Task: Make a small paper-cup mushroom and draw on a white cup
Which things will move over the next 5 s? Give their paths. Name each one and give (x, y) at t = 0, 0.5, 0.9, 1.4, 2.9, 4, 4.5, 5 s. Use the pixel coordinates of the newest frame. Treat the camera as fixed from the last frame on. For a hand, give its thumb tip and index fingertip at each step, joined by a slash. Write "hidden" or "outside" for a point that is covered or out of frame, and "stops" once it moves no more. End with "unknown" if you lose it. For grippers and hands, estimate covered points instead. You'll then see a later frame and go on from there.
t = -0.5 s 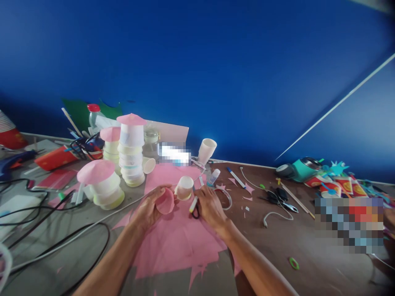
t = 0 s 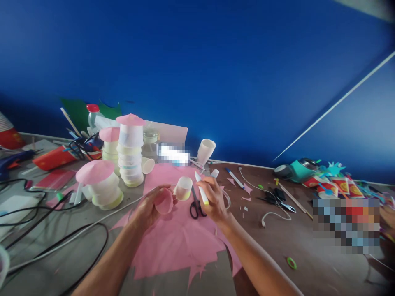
white marker with yellow tip: (201, 188) (183, 184) stops
black-handled scissors: (196, 205) (196, 205) (195, 204) (198, 208) (199, 203) (195, 207) (199, 213) (199, 213)
right hand: (203, 190)/(193, 185) (188, 184)/(179, 183) (201, 206)/(199, 200) (199, 213)/(199, 205) (192, 219)/(186, 224) (192, 221)/(187, 230) (207, 196)/(203, 195) (212, 195)/(209, 184)

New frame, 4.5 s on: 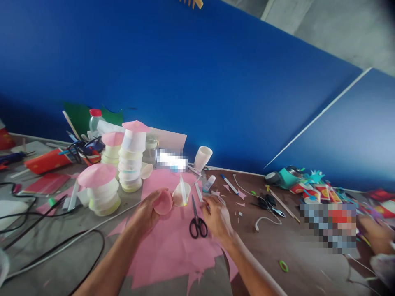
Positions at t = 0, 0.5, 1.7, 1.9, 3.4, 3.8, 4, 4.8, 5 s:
pink paper cone: (163, 202) (165, 207) (177, 240) stops
white marker with pale blue tip: (199, 194) (203, 189) (183, 216) (181, 213) (148, 187) (162, 193) (167, 197) (210, 223) (216, 215)
small pale blue marker cap: hidden hidden (170, 206) (168, 203) (183, 255) (193, 221) (195, 215) stops
left hand: (163, 190)/(167, 190) (167, 192)/(171, 193) (178, 219)/(179, 218) (176, 215)/(180, 215) (149, 185)/(155, 196) (158, 195)/(164, 202) (164, 200)/(168, 207) (183, 225)/(184, 227) (179, 219)/(176, 221)
right hand: (205, 202)/(200, 201) (210, 200)/(206, 190) (185, 230)/(177, 224) (182, 225)/(181, 238) (181, 251)/(185, 267) (191, 217)/(190, 224) (196, 216)/(191, 213) (207, 218)/(203, 221) (216, 209)/(213, 214)

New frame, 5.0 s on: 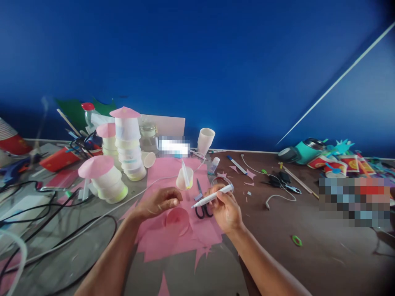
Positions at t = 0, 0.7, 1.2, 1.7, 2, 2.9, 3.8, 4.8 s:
white marker with pale blue tip: (213, 196) (220, 195) (210, 186) (195, 199) (197, 197) (215, 191) (206, 194) (211, 195)
small pale blue marker cap: (198, 197) (198, 197) (200, 196) (188, 201) (188, 197) (186, 201) (187, 201) (193, 203)
left hand: (179, 202)/(178, 204) (185, 200)/(185, 202) (184, 196)/(184, 200) (186, 201)/(187, 199) (188, 203)/(190, 196) (189, 204)/(188, 205) (187, 202)/(191, 204) (180, 194)/(185, 193)
right hand: (216, 190)/(215, 195) (221, 180)/(220, 192) (202, 197)/(196, 193) (193, 199)/(189, 203) (189, 197)/(187, 202) (222, 181)/(211, 191) (207, 188)/(201, 197) (215, 183)/(204, 196)

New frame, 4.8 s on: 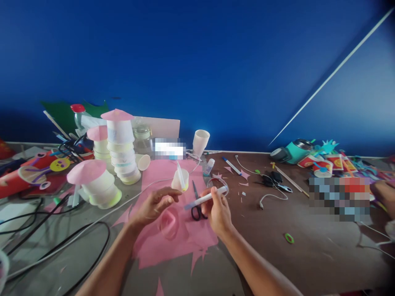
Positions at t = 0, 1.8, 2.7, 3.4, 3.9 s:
white marker with pale blue tip: (207, 197) (187, 192) stops
left hand: (176, 197)/(181, 196) (174, 194)/(169, 202) stops
right hand: (211, 185)/(200, 198) (212, 190)/(207, 187) (220, 193)/(212, 190) (226, 199)/(218, 197) (221, 194)/(216, 195)

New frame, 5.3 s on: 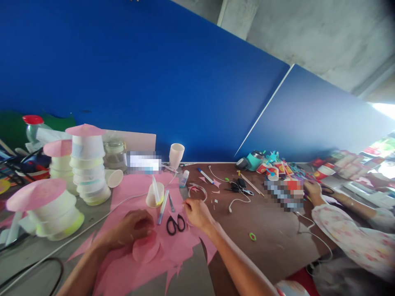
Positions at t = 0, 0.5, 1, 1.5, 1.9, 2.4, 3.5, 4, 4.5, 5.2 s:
white marker with dark blue cap: (205, 175) (205, 175) (204, 174) (201, 185) (177, 209) (183, 208) stops
glue stick with turquoise base: (185, 178) (185, 178) (185, 178) (185, 178) (185, 178) (185, 178) (159, 233) (159, 230) (159, 236) (159, 245)
left hand: (149, 229)/(149, 228) (149, 228)/(147, 229) (149, 226)/(144, 229) (146, 228)/(142, 228) (147, 227)/(142, 228) (147, 228)/(145, 228) (149, 235)/(156, 215) (153, 228)/(152, 225) (143, 217)/(147, 214) (150, 230)/(147, 232)
right hand: (185, 205)/(181, 211) (195, 191)/(191, 193) (205, 177)/(205, 173) (200, 187)/(197, 187) (178, 211)/(177, 214) (187, 189)/(189, 184) (155, 239)/(153, 236) (157, 239)/(153, 230) unknown

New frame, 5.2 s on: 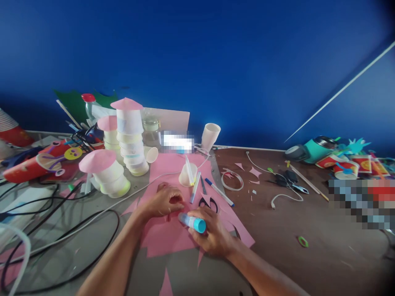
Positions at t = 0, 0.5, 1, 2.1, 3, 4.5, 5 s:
pink paper cone: (178, 215) (182, 214) (183, 210) (185, 211) stops
glue stick with turquoise base: (193, 222) (196, 222) (198, 222) (196, 225) (206, 216) (205, 209) (211, 211)
right hand: (192, 228)/(185, 218) (195, 227)/(188, 221) (197, 228)/(191, 217) (199, 230)/(189, 220) (205, 221)/(200, 213) (204, 214)/(201, 204) (210, 221)/(206, 206)

